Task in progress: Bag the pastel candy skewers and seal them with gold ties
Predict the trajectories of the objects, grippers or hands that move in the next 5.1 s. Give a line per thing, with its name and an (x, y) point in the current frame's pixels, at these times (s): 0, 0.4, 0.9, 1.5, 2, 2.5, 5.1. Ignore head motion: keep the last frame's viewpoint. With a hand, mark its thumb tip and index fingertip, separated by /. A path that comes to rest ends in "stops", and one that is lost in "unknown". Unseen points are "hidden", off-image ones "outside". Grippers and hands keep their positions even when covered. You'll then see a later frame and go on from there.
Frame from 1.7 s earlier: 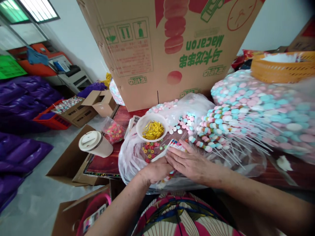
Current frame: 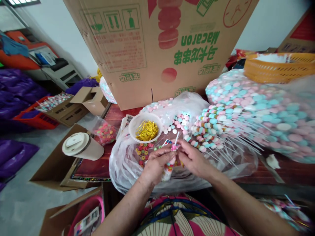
bagged pastel candy skewer: (169, 167) (162, 165) (167, 168) (165, 182) (162, 183) (168, 176) hidden
left hand: (176, 155)/(175, 155) (168, 151)/(167, 152) (171, 157)/(171, 167) (169, 167)/(171, 149) (167, 164)/(171, 150) (170, 155)/(167, 156) (85, 213)/(83, 213)
right hand: (179, 151)/(172, 143) (182, 152)/(179, 153) (172, 159)/(165, 140) (168, 169)/(170, 175) (167, 167)/(171, 175) (174, 160)/(174, 167) unknown

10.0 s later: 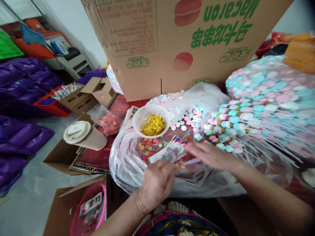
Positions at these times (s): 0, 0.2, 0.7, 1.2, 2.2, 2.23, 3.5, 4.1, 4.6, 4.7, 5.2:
bagged pastel candy skewer: (178, 165) (160, 165) (171, 168) (174, 174) (187, 171) (185, 167) (175, 173) (173, 177) (177, 197) (175, 198) (177, 184)
left hand: (173, 171)/(177, 171) (165, 154)/(164, 158) (177, 153)/(173, 152) (178, 159)/(173, 155) (183, 173)/(184, 178) (182, 172)/(183, 176) (178, 157)/(174, 158) (179, 161)/(179, 168) (184, 179)/(185, 167) (184, 183)/(187, 167) (180, 162)/(168, 155)
right hand: (187, 152)/(188, 161) (187, 137)/(186, 141) (184, 151)/(176, 142) (186, 151)/(181, 149) (188, 161)/(191, 170) (189, 158)/(191, 167) (193, 159)/(192, 166) (179, 161)/(178, 140) (183, 182)/(172, 176) (181, 185)/(171, 180) (186, 165)/(185, 175)

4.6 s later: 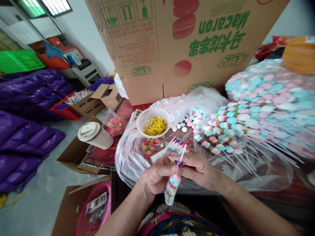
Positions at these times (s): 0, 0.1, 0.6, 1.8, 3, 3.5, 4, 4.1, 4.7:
bagged pastel candy skewer: (173, 185) (171, 185) (174, 176) (188, 172) (261, 170) hidden hidden hidden hidden
clear printed candy bag: hidden hidden hidden hidden hidden hidden (177, 147) (175, 147) (186, 157)
left hand: (179, 169)/(183, 161) (179, 172)/(184, 161) (177, 156)/(168, 151) (152, 137)/(176, 155) (238, 199)/(229, 167) (183, 159)/(180, 153) (178, 152)/(174, 146) (173, 151)/(172, 142) (183, 158)/(179, 161)
right hand: (179, 172)/(169, 167) (177, 174)/(168, 171) (183, 159)/(182, 168) (186, 157)/(188, 170) (264, 157)/(256, 154) unknown

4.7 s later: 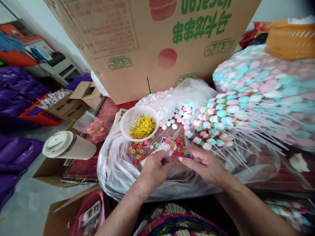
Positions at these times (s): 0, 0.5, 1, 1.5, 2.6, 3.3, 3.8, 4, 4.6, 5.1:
clear printed candy bag: (177, 161) (180, 163) (179, 160) (171, 159) (183, 163) (192, 166) (175, 176) (168, 188) (166, 187) (157, 194)
pastel candy skewer: hidden hidden hidden (220, 134) (200, 158) (194, 166) (172, 182) (166, 191) (165, 193) (155, 199)
left hand: (175, 162)/(171, 166) (186, 168)/(180, 169) (176, 163)/(175, 168) (162, 164)/(169, 159) (177, 160)/(178, 161) (202, 181)/(203, 156) (185, 172)/(180, 178) (180, 163)/(177, 173) (167, 172)/(167, 176) (166, 167)/(164, 180)
right hand: (182, 159)/(183, 161) (188, 158)/(190, 166) (203, 147)/(206, 156) (239, 149)/(231, 145) (232, 154)/(226, 159) (201, 162)/(199, 169) (193, 151)/(197, 158) (184, 153)/(187, 159) (170, 168)/(171, 173) (172, 158)/(165, 156)

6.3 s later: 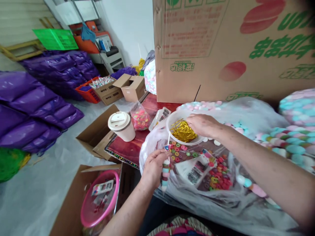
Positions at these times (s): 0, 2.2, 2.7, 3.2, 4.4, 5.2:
clear printed candy bag: (166, 170) (224, 183) (239, 182) (220, 179) hidden hidden
pastel candy skewer: (166, 173) (224, 183) (239, 182) hidden hidden hidden
left hand: (170, 153)/(169, 155) (201, 152)/(202, 149) (200, 154)/(228, 189) (228, 177)/(230, 192) (183, 153)/(184, 151) (218, 162)/(220, 164)
right hand: (190, 128)/(192, 130) (238, 190)/(233, 197) (246, 179)/(244, 191) (225, 183)/(218, 188) outside/(309, 212) (236, 167)/(231, 159)

